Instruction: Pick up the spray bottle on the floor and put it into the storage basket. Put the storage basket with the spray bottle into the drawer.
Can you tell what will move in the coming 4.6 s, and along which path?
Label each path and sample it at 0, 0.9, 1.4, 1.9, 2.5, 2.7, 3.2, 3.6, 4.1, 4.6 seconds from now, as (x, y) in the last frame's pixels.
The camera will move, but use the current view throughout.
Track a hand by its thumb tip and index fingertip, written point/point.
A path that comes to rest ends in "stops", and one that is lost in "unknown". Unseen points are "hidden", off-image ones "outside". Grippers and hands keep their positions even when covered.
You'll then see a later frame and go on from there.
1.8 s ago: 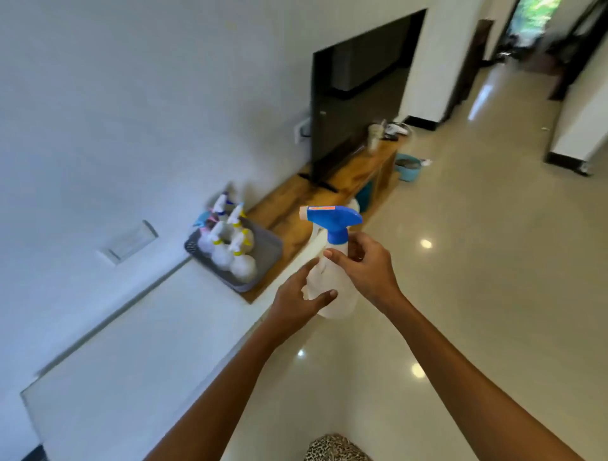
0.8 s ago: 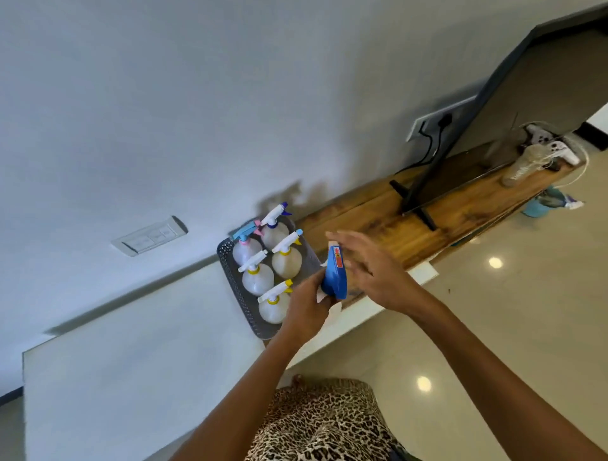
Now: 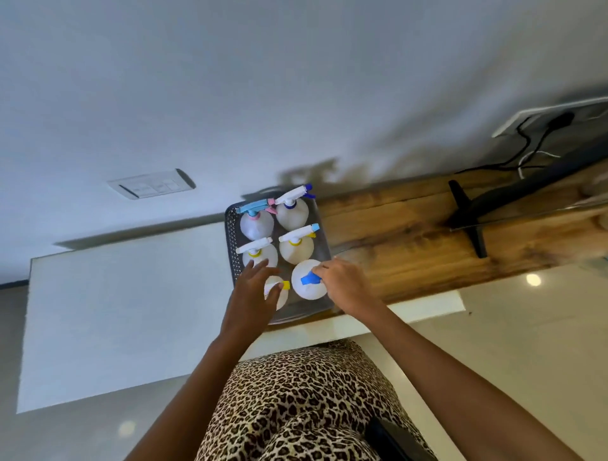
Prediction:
spray bottle with blue trigger head: (310, 279) (306, 282) (309, 282) (309, 282) (312, 287) (316, 286) (288, 266) (190, 296) (140, 323) (147, 308)
gray plastic storage basket with spray bottles: (279, 260) (279, 260) (279, 260) (279, 260) (277, 262) (277, 262) (243, 277) (168, 320) (140, 352) (155, 331)
left hand: (281, 287)/(281, 272) (254, 275)/(257, 263) (244, 235)/(249, 219) (253, 188)/(258, 189) (256, 202)/(259, 198) (247, 205)/(250, 204) (167, 251)/(177, 248) (56, 331)/(59, 331) (24, 381)/(32, 378) (47, 363)/(56, 361)
right hand: (324, 284)/(314, 268) (315, 284)/(308, 273) (310, 287)/(324, 263) (304, 305)/(313, 314) (307, 306)/(315, 305) (314, 302)/(322, 302) (304, 284)/(309, 278) (225, 310)/(231, 293) (174, 327)/(179, 312) (184, 308)/(184, 294)

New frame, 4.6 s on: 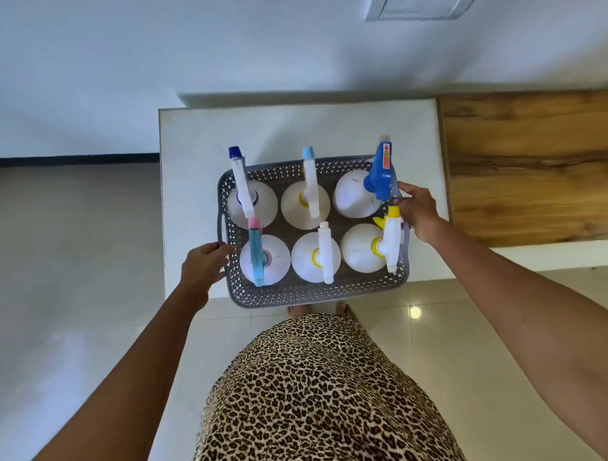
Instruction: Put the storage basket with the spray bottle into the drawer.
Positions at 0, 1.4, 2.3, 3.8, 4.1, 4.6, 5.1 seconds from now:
spray bottle with blue trigger head: (363, 191) (349, 154) stops
gray plastic storage basket with spray bottles: (313, 231) (310, 193) stops
white drawer: hidden (320, 303) (298, 248) (300, 307) (304, 314) (319, 393) (313, 353)
left hand: (231, 244)/(231, 245) (248, 356)/(270, 348) (246, 292)/(278, 278) (261, 346)/(280, 334) (263, 352)/(278, 344) (305, 431)/(292, 415) (293, 400)/(284, 372)
right hand: (397, 201)/(388, 184) (388, 318)/(379, 316) (341, 273)/(311, 268) (336, 360)/(317, 324) (340, 360)/(319, 335) (307, 438)/(320, 412) (329, 388)/(332, 362)

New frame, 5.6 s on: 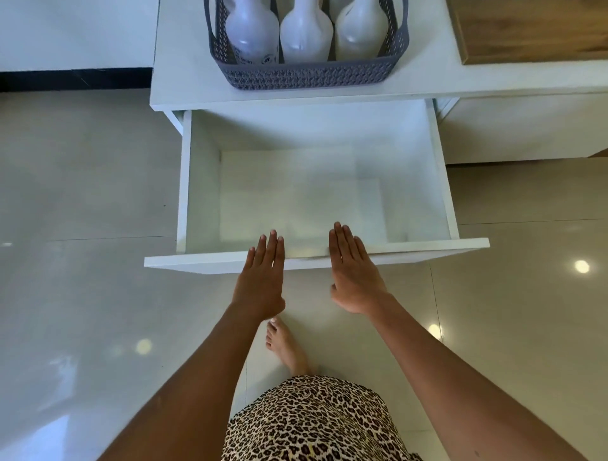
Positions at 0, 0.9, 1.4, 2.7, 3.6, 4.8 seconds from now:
spray bottle with blue trigger head: (344, 8) (344, 8) (344, 8) (363, 16) (384, 162) (357, 192)
gray plastic storage basket with spray bottles: (306, 42) (306, 42) (306, 42) (311, 71) (329, 211) (319, 223)
white drawer: (314, 195) (313, 209) stops
left hand: (274, 290)/(277, 234) (273, 303)/(269, 250) (242, 116)/(210, 76) (198, 10)/(211, 21) (218, 181)/(230, 183) (247, 213)/(256, 211)
right hand: (338, 274)/(334, 227) (324, 285)/(337, 238) (341, 99)/(370, 69) outside/(395, 13) (423, 169)/(417, 177) (383, 197)/(383, 200)

